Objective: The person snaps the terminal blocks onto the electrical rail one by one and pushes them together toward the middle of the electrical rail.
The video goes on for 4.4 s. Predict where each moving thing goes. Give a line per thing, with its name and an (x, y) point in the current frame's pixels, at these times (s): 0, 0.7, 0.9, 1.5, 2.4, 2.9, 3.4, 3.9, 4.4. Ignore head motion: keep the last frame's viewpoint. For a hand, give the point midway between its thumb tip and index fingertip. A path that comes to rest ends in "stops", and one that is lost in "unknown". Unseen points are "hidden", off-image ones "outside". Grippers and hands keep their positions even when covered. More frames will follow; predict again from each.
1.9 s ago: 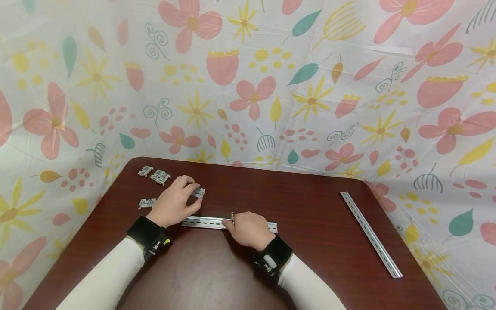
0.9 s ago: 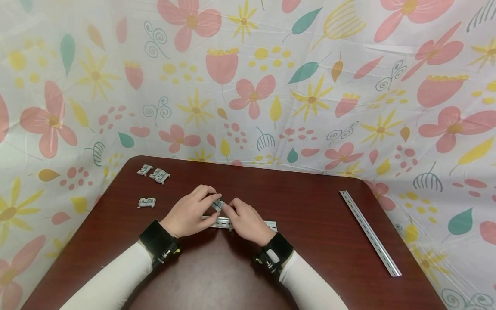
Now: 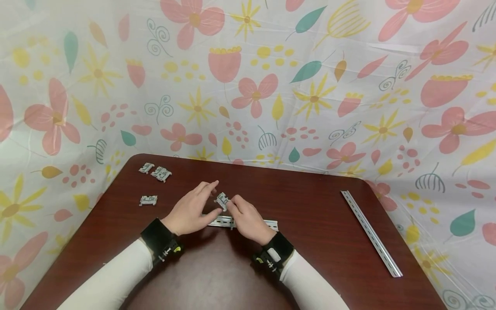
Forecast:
left hand: (228, 196) (224, 200) (225, 203) (229, 211) (225, 205) (226, 204) (226, 203) (227, 205) (228, 208)

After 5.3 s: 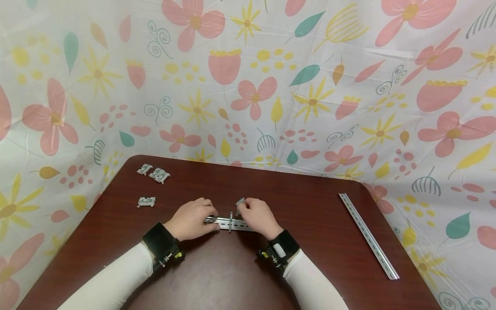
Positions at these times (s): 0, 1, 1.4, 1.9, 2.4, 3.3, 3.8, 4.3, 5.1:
gray terminal block: (241, 205) (241, 211) (240, 212) (239, 214) (238, 215) stops
left hand: (226, 223) (224, 226) (224, 226) (224, 225) (224, 225) (224, 224) (224, 225) (223, 225) (198, 206)
right hand: (251, 210) (248, 219) (247, 220) (246, 224) (245, 226) stops

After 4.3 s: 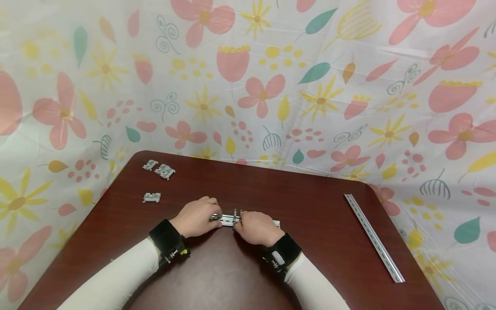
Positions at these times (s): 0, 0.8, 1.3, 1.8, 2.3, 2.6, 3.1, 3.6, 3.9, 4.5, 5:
gray terminal block: (151, 198) (151, 198) (153, 198) (154, 198) (155, 198) (158, 199) (166, 198) (180, 194) (188, 193) (200, 195) (214, 202)
left hand: (228, 223) (203, 204) (177, 199) (163, 202) (157, 205) (156, 203) (166, 203) (182, 198) (190, 197) (203, 197) (217, 204)

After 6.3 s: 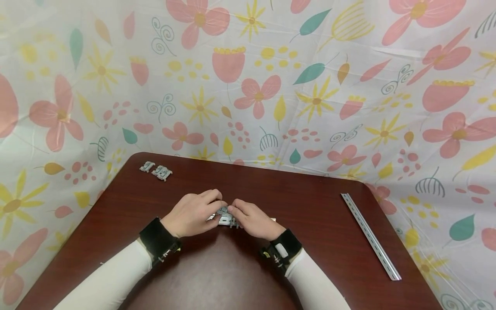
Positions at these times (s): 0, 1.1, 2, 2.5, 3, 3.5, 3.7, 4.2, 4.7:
gray terminal block: (224, 212) (228, 204) (228, 194) (230, 196) (233, 199) (237, 198) (241, 197) (247, 200) (248, 206)
left hand: (229, 210) (230, 204) (230, 202) (232, 202) (236, 206) (235, 208) (233, 212) (228, 219) (224, 223)
right hand: (238, 213) (243, 206) (244, 201) (241, 201) (241, 203) (246, 200) (250, 199) (257, 201) (257, 207)

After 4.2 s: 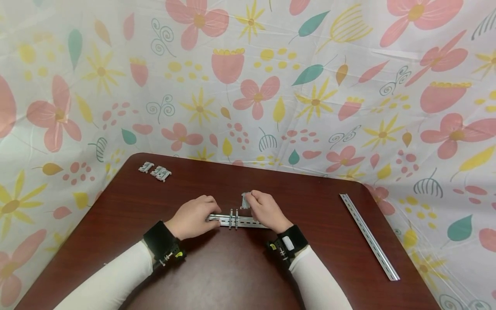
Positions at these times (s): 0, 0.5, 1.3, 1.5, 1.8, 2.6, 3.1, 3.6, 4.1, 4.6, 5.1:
gray terminal block: (246, 201) (247, 207) (245, 214) (244, 213) (243, 214) (242, 215) stops
right hand: (256, 202) (256, 207) (256, 214) (255, 214) (254, 214) (251, 217) stops

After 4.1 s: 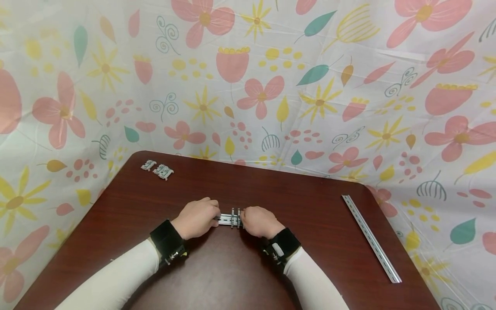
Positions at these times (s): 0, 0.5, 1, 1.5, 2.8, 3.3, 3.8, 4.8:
gray terminal block: (239, 218) (239, 218) (239, 218) (239, 218) (235, 217) (235, 217) (235, 218) (235, 207)
left hand: (224, 224) (225, 223) (224, 223) (225, 223) (225, 223) (225, 223) (222, 223) (206, 211)
right hand: (252, 220) (251, 220) (253, 218) (255, 219) (247, 217) (247, 218) (251, 225) (271, 215)

